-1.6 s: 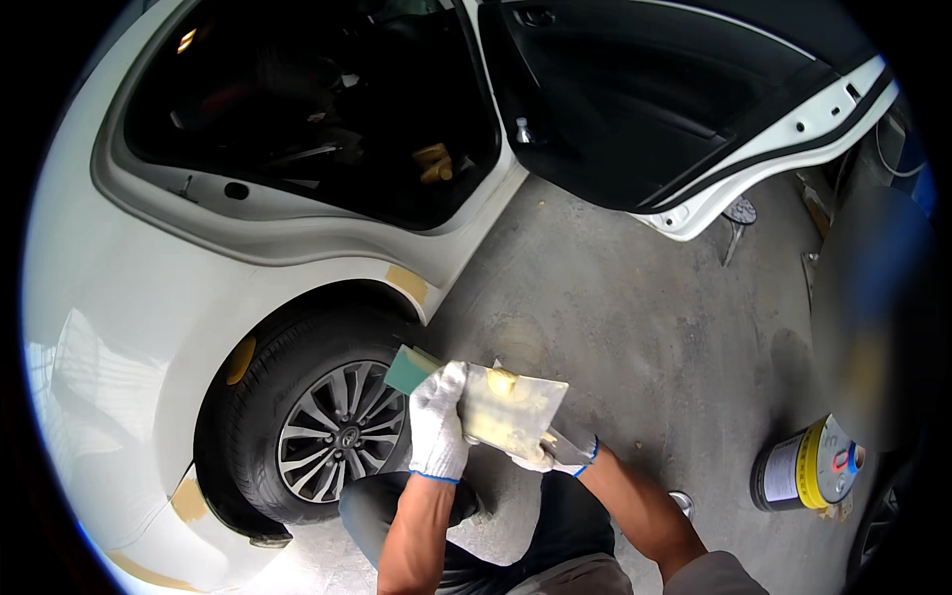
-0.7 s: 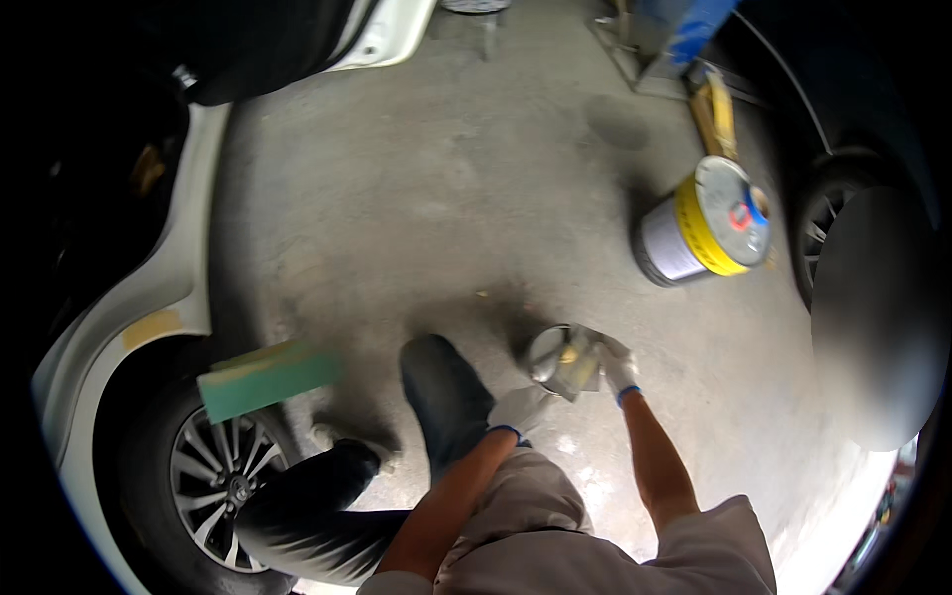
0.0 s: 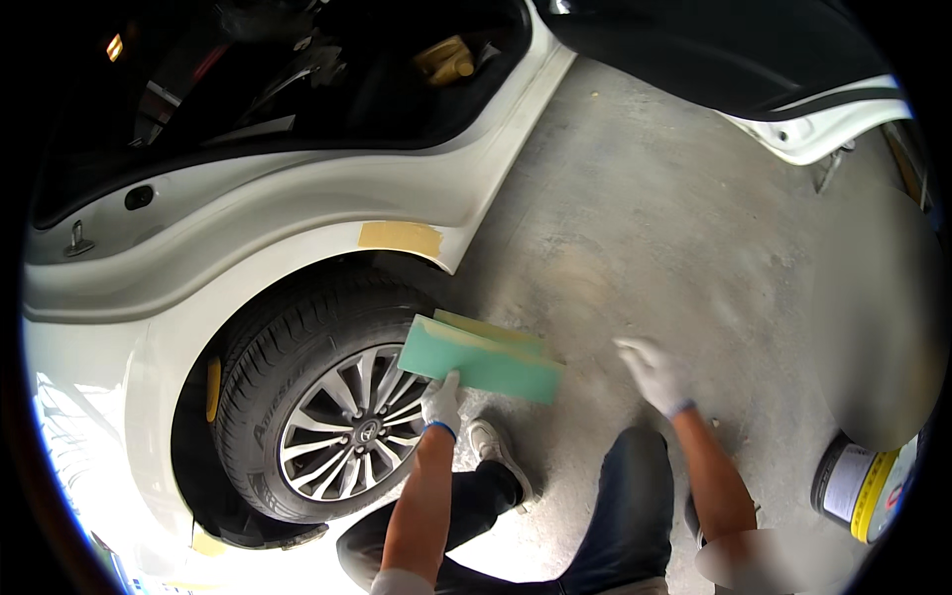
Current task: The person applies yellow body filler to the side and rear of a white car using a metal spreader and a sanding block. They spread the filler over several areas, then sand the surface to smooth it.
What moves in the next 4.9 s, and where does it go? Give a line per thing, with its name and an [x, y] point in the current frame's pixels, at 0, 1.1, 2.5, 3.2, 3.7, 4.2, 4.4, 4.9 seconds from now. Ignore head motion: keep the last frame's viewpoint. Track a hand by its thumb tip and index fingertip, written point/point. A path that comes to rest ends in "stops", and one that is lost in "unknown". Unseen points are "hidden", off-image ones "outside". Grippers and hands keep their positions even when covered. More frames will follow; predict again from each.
wide green flexible plastic spreader: [488, 330] [445, 342] [419, 249] [412, 257] [420, 259] [413, 243] [410, 258] [413, 249]
left hand: [453, 371]/[456, 370] [480, 385]/[503, 349] [397, 308]/[407, 284] [394, 310]/[400, 290] [399, 322]/[410, 300] [398, 302]/[401, 279] [393, 314]/[397, 292] [400, 314]/[405, 291]
right hand: [627, 353]/[623, 341] [486, 373]/[470, 353] [439, 278]/[436, 254] [430, 285]/[430, 264] [441, 291]/[440, 270] [434, 274]/[433, 255] [430, 284]/[432, 269] [437, 283]/[435, 264]

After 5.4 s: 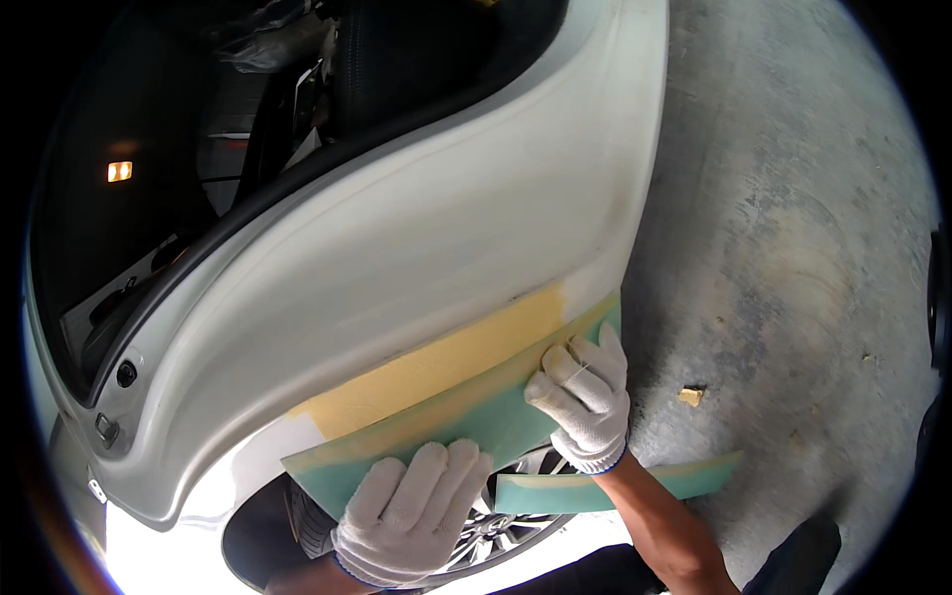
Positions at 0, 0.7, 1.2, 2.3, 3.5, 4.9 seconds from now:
wide green flexible plastic spreader: [464, 424] [469, 443] [442, 391] [756, 447] [633, 350] [656, 428]
left hand: [459, 493]/[466, 468] [456, 515]/[472, 493] [441, 494]/[444, 458] [681, 575]/[682, 539] [586, 361]/[598, 357] unknown
right hand: [532, 395]/[531, 389] [554, 411]/[540, 400] [536, 374]/[513, 362] [802, 472]/[768, 438] unknown

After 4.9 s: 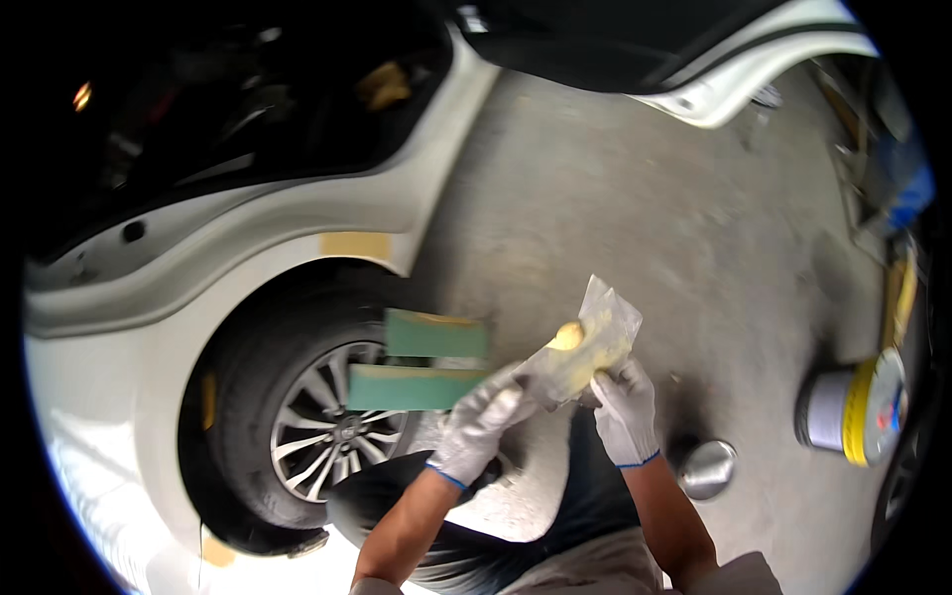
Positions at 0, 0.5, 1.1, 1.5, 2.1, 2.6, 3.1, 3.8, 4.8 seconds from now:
metal putty knife with yellow filler: [565, 361] [450, 423] [462, 468] [466, 463] [470, 466] [471, 474] [478, 471] [482, 461] [359, 413]
dark rectangular metal spreader: [608, 317] [488, 298] [426, 270] [419, 269] [420, 263] [415, 275] [413, 271] [384, 278] [439, 324]
left hand: [510, 393]/[518, 374] [387, 398]/[387, 393] [368, 404]/[390, 406] [365, 405]/[390, 407] [364, 410]/[391, 413] [362, 422]/[389, 420] [365, 416]/[394, 419] [369, 415]/[391, 419] [301, 399]/[311, 391]
right hand: [592, 377]/[597, 360] [498, 295]/[491, 290] [419, 251]/[416, 260] [408, 246]/[405, 253] [415, 241]/[410, 252] [411, 254]/[409, 262] [409, 252]/[406, 261] [375, 253]/[379, 268] [445, 304]/[440, 308]

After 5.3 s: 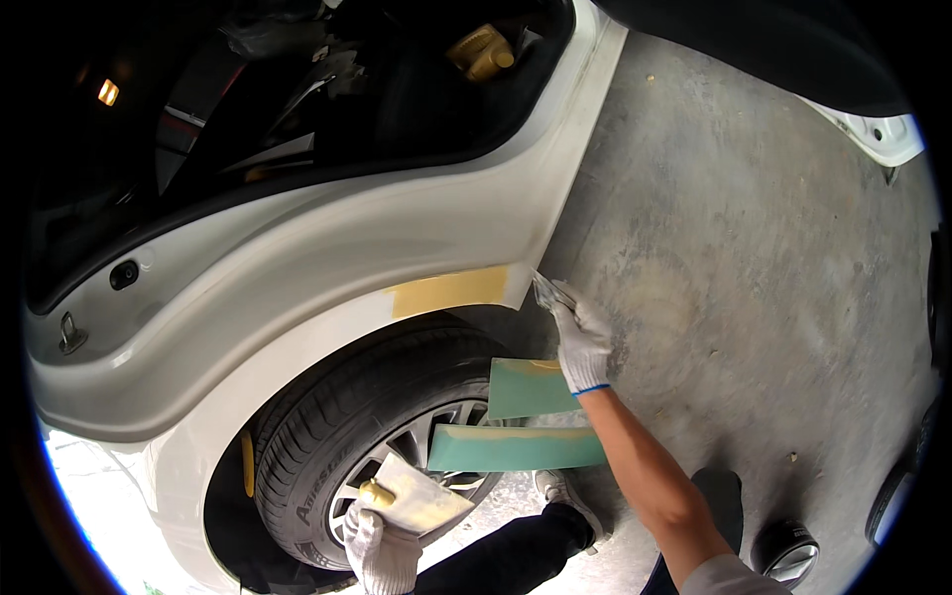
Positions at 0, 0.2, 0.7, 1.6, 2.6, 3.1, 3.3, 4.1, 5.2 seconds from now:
metal putty knife with yellow filler: [412, 497] [406, 499] [484, 492] [519, 446] [539, 460] [545, 463] [548, 461] [546, 463] [534, 449]
dark rectangular metal spreader: [547, 292] [520, 291] [561, 390] [600, 394] [549, 401] [658, 360] [650, 367] [635, 352] [602, 363]
wide green flexible plastic spreader: [540, 388] [540, 388] [540, 388] [552, 381] [573, 381] [593, 367] [593, 367] [587, 377] [550, 374]
left hand: [362, 520]/[360, 480] [353, 519]/[352, 486] [433, 507]/[440, 510] [483, 401]/[478, 412] [520, 402]/[506, 416] [525, 419]/[519, 426] [527, 419]/[520, 424] [528, 428]/[526, 418] [508, 403]/[498, 412]
right hand: [558, 306]/[557, 292] [531, 310]/[531, 293] [572, 391]/[564, 379] [610, 379]/[609, 382] [559, 372]/[553, 374] [655, 336]/[654, 344] [639, 344]/[637, 351] [639, 328]/[631, 328] [608, 344]/[605, 350]

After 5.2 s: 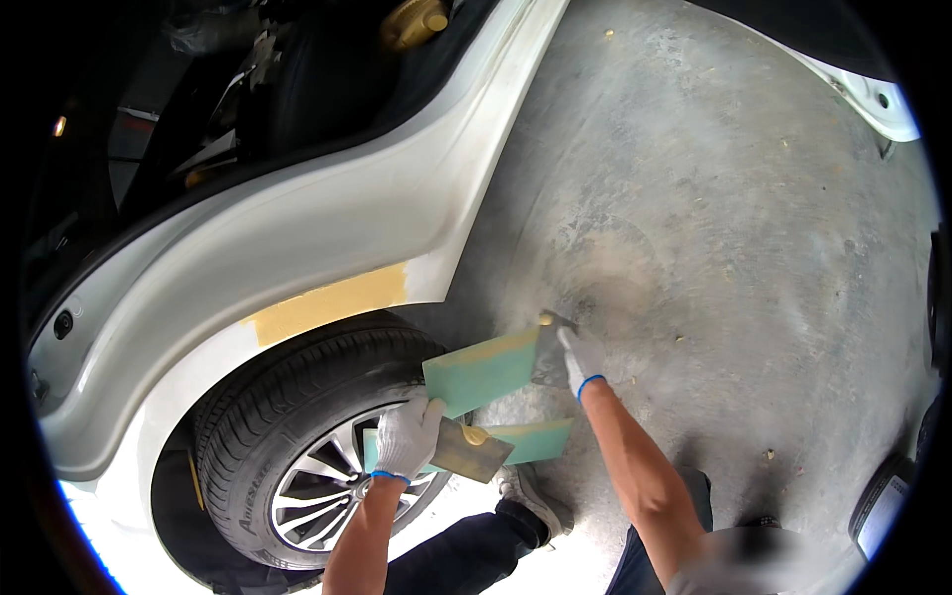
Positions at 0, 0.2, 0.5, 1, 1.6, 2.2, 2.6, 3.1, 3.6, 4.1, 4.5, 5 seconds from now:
metal putty knife with yellow filler: [470, 451] [471, 440] [478, 423] [443, 527] outside outside outside outside outside outside outside outside
dark rectangular metal spreader: [555, 348] [484, 381] [596, 377] [619, 451] hidden outside outside outside outside outside outside outside
wide green flexible plastic spreader: [480, 372] [501, 362] [497, 358] [476, 361] [476, 361] [476, 361] hidden hidden hidden hidden hidden hidden
left hand: [439, 403]/[432, 411] [440, 395]/[433, 408] [437, 379]/[437, 385] [350, 476]/[391, 488] outside outside outside outside outside outside outside outside
right hand: [560, 329]/[559, 334] [499, 356]/[499, 357] [618, 357]/[609, 349] [659, 426]/[648, 389] unknown

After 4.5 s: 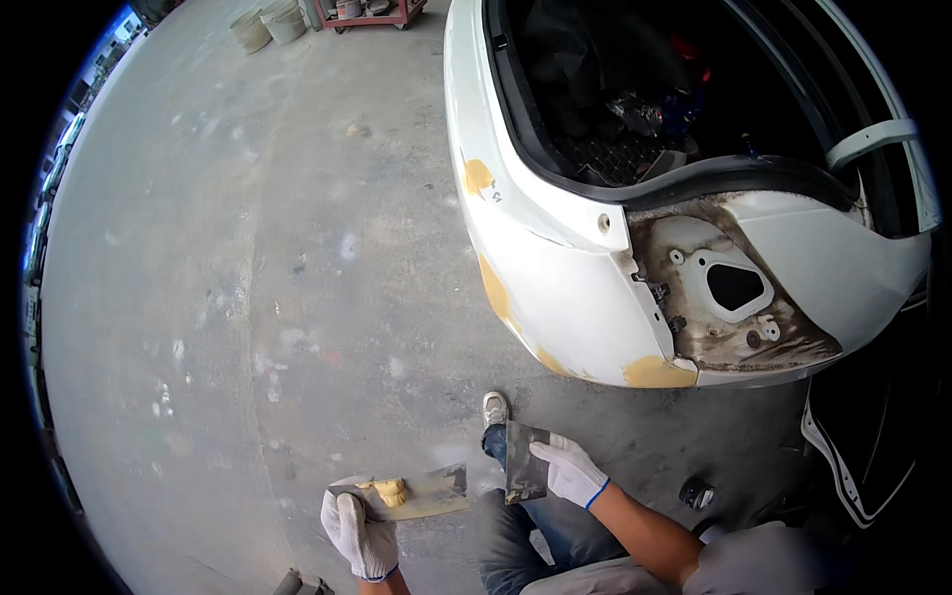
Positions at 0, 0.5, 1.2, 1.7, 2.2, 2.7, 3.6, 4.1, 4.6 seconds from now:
metal putty knife with yellow filler: [412, 495] [178, 303] [317, 75] [394, 86] [357, 126] [361, 127] [370, 122] [387, 110] [377, 130]
dark rectangular metal spreader: [527, 463] [377, 349] [330, 132] [350, 143] [460, 205] [454, 195] [449, 188] [380, 118] [464, 202]
left hand: [336, 495]/[360, 484] [132, 283]/[151, 281] [309, 48]/[315, 67] [399, 55]/[398, 70] [372, 101]/[367, 110] [377, 104]/[373, 113] [385, 99]/[383, 108] [413, 98]/[412, 105] [406, 105]/[406, 115]
right hand: [535, 447]/[525, 438] [385, 336]/[383, 326] [302, 144]/[315, 120] [330, 136]/[351, 120] [436, 195]/[459, 178] [431, 182]/[457, 169] [427, 175]/[456, 164] [368, 122]/[385, 123] [435, 188]/[453, 176]

